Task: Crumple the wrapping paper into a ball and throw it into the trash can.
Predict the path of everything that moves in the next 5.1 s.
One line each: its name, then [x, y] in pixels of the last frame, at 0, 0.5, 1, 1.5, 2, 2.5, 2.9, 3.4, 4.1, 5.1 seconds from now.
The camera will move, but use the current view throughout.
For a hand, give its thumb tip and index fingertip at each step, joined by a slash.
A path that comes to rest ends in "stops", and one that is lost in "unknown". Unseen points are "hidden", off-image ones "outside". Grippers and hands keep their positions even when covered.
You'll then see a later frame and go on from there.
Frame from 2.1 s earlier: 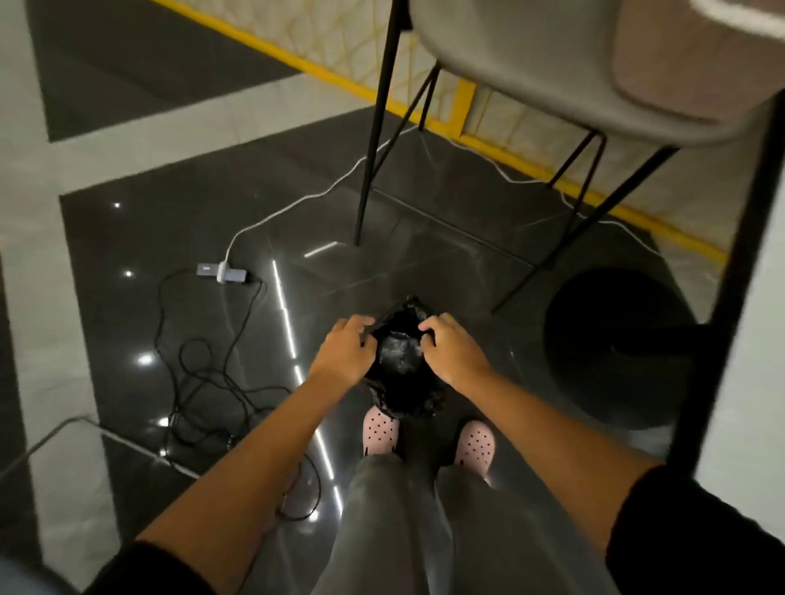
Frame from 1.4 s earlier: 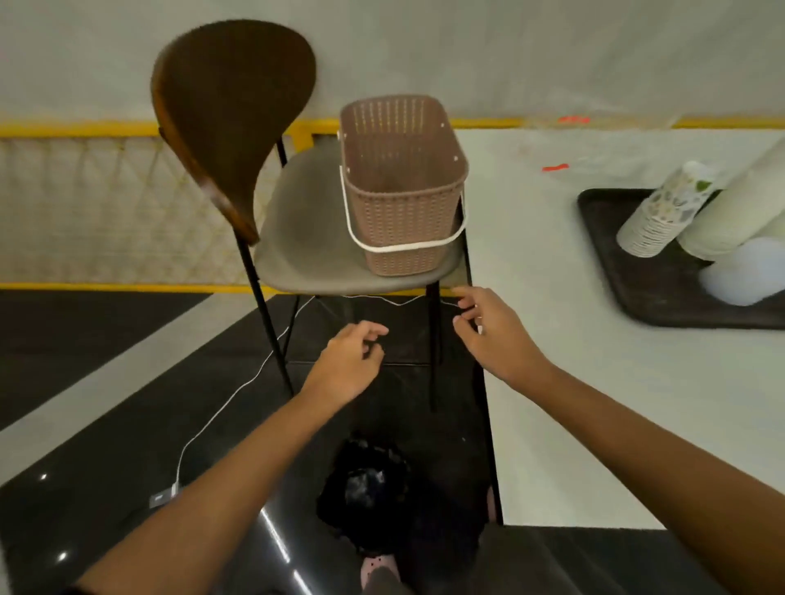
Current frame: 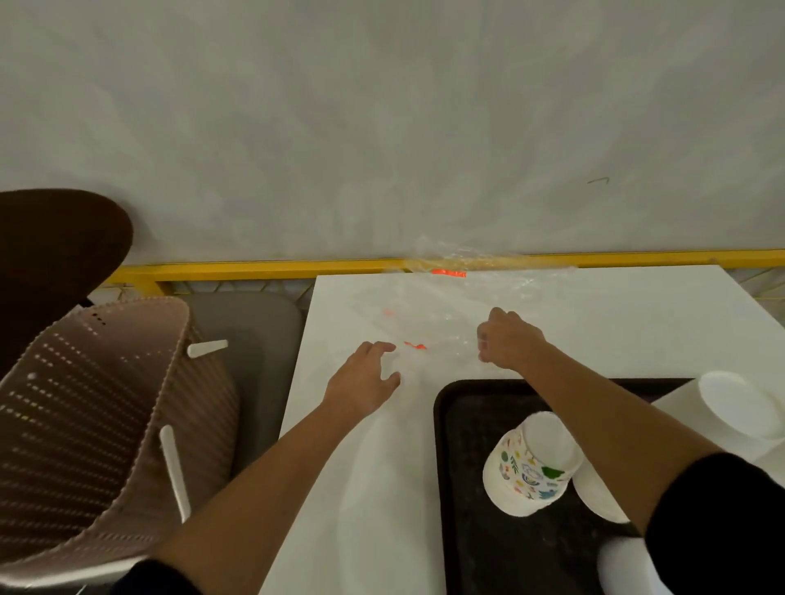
clear plastic wrapper with orange sticker: [438, 334] [417, 342] [355, 408] outside outside outside outside outside outside outside
left hand: [399, 368]/[392, 341] [373, 370]/[349, 308] [314, 424]/[333, 427] outside outside outside outside outside outside outside
right hand: [483, 349]/[482, 333] [439, 309]/[437, 312] [320, 351]/[326, 355] outside outside outside outside outside outside outside

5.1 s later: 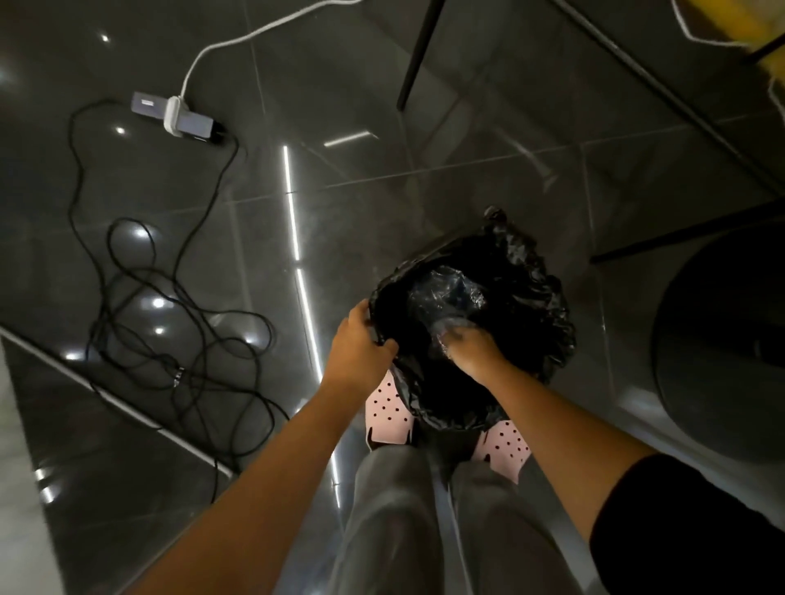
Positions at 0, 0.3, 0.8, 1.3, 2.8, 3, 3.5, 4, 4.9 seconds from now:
clear plastic wrapper with orange sticker: [450, 332] [456, 334] [480, 356] [480, 356] hidden hidden hidden hidden hidden
right hand: [441, 329]/[441, 329] [476, 316]/[469, 317] [780, 300]/[682, 280] unknown

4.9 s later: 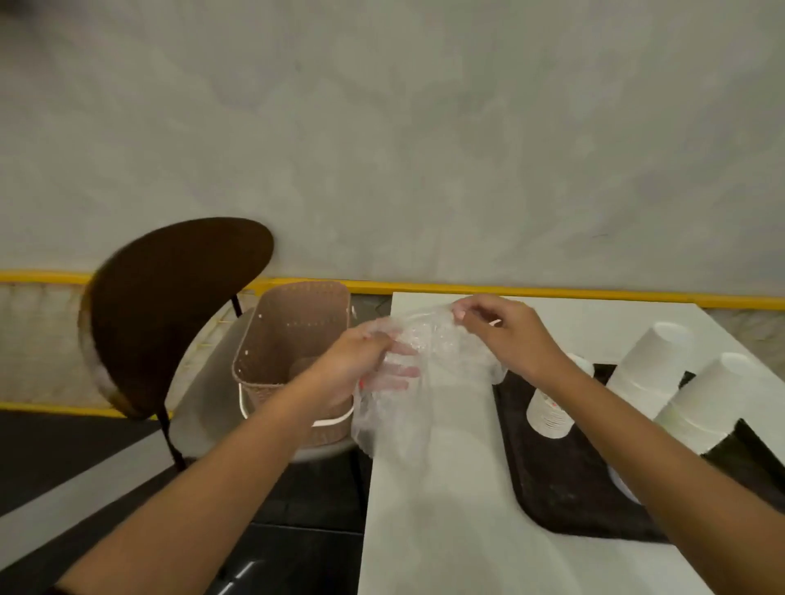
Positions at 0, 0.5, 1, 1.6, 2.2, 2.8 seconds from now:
clear plastic wrapper with orange sticker: [420, 368] [249, 499] [209, 570] outside outside outside
left hand: [403, 339]/[416, 333] [248, 430]/[282, 408] [193, 513]/[226, 448] outside outside outside
right hand: [453, 309]/[445, 311] [270, 461]/[263, 430] [193, 574]/[238, 518] outside outside outside

